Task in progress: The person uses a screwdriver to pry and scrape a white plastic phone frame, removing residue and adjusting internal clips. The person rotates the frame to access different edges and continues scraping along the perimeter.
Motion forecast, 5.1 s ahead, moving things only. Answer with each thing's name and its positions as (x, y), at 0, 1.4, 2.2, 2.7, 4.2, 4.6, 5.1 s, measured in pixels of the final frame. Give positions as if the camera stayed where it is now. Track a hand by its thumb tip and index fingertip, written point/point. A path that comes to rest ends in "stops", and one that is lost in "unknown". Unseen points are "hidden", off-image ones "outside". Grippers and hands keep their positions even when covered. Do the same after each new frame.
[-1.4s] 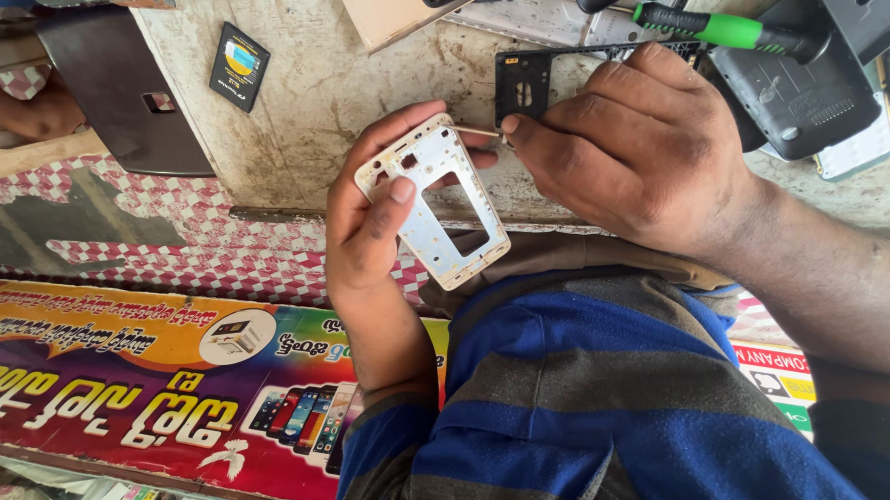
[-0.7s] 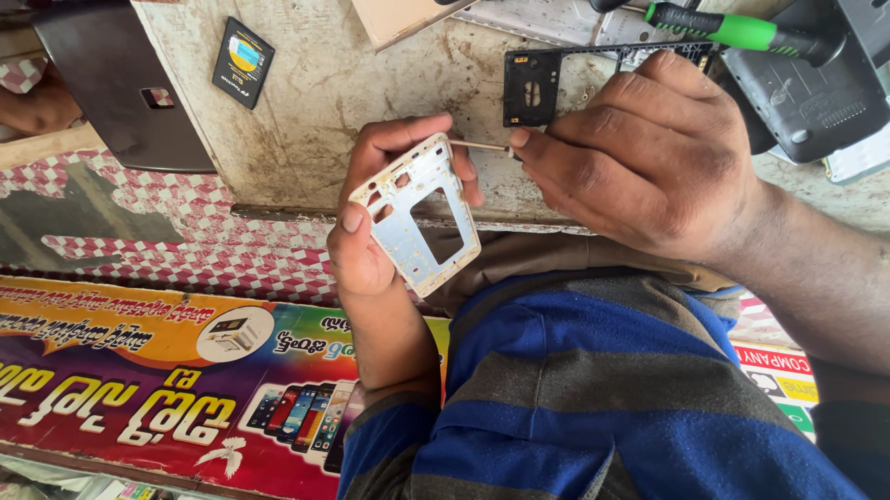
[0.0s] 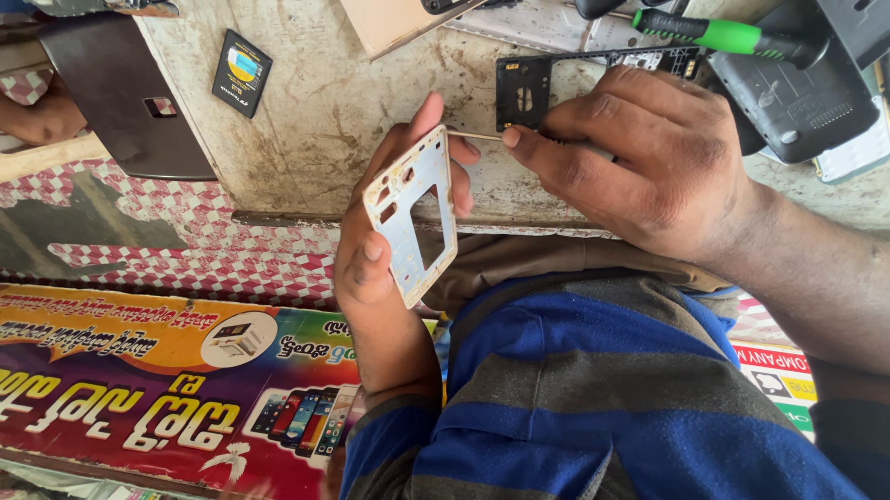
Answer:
white plastic phone frame: (412, 215) (420, 259) (433, 273) (437, 298) (440, 280) (437, 269) (433, 268)
thin black-and-silver screwdriver: (502, 137) (536, 157) (521, 191) (568, 253) (566, 203) (545, 206) (536, 208)
left hand: (368, 242)/(430, 104) (449, 276)/(418, 183) (382, 277)/(456, 144) (384, 314)/(469, 177) (416, 301)/(470, 167) (401, 278)/(468, 149) (400, 289)/(461, 152)
right hand: (544, 163)/(518, 141) (547, 166)/(520, 142) (561, 207)/(541, 208) (597, 267)/(575, 266) (569, 223)/(558, 184) (561, 229)/(550, 207) (554, 230)/(537, 204)

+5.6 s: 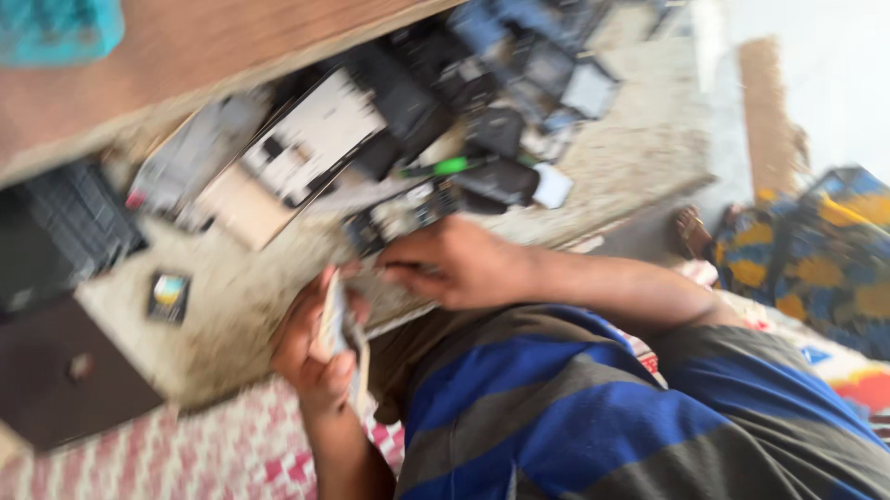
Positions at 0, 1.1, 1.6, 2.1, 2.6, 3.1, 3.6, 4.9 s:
white plastic phone frame: (341, 337) (322, 345) (330, 342) (345, 354) (343, 323) (324, 338) (319, 343) (320, 298)
thin black-and-silver screwdriver: (378, 268) (381, 288) (383, 291) (385, 291) (365, 250) (358, 249) (355, 248) (351, 226)
left hand: (346, 356)/(328, 287) (291, 345)/(302, 272) (310, 348)/(314, 274) (325, 356)/(321, 288) (352, 316)/(322, 267) (322, 334)/(296, 274) (317, 342)/(293, 274) (308, 295)/(285, 233)
right hand: (395, 282)/(386, 268) (385, 310)/(382, 288) (396, 309)/(394, 293) (395, 302)/(390, 282) (372, 261)/(365, 248) (364, 246)/(355, 246) (366, 249)/(356, 247) (365, 225)/(345, 224)

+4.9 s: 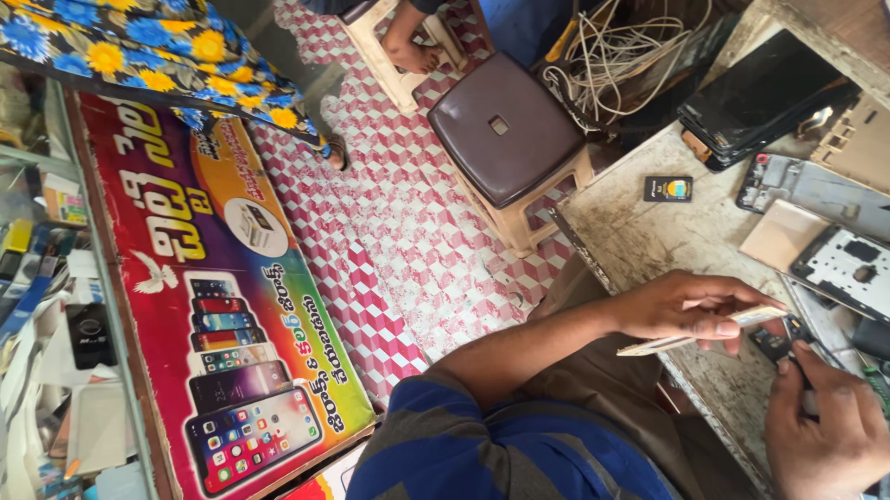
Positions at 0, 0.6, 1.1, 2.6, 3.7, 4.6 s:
white plastic phone frame: (702, 331) (696, 331) (708, 335) (690, 351) (734, 338) (717, 320)
thin black-and-silver screwdriver: (797, 365) (793, 369) (803, 358) (873, 410) (815, 432) outside
left hand: (731, 330)/(768, 303) (718, 323)/(764, 304) (733, 329)/(776, 311) (729, 375)/(774, 346) (710, 367)/(759, 329) (702, 351)/(730, 316)
right hand: (797, 378)/(805, 363) (789, 374)/(799, 364) (810, 368)/(818, 357) (869, 407)/(878, 386) (770, 433)/(800, 410) outside

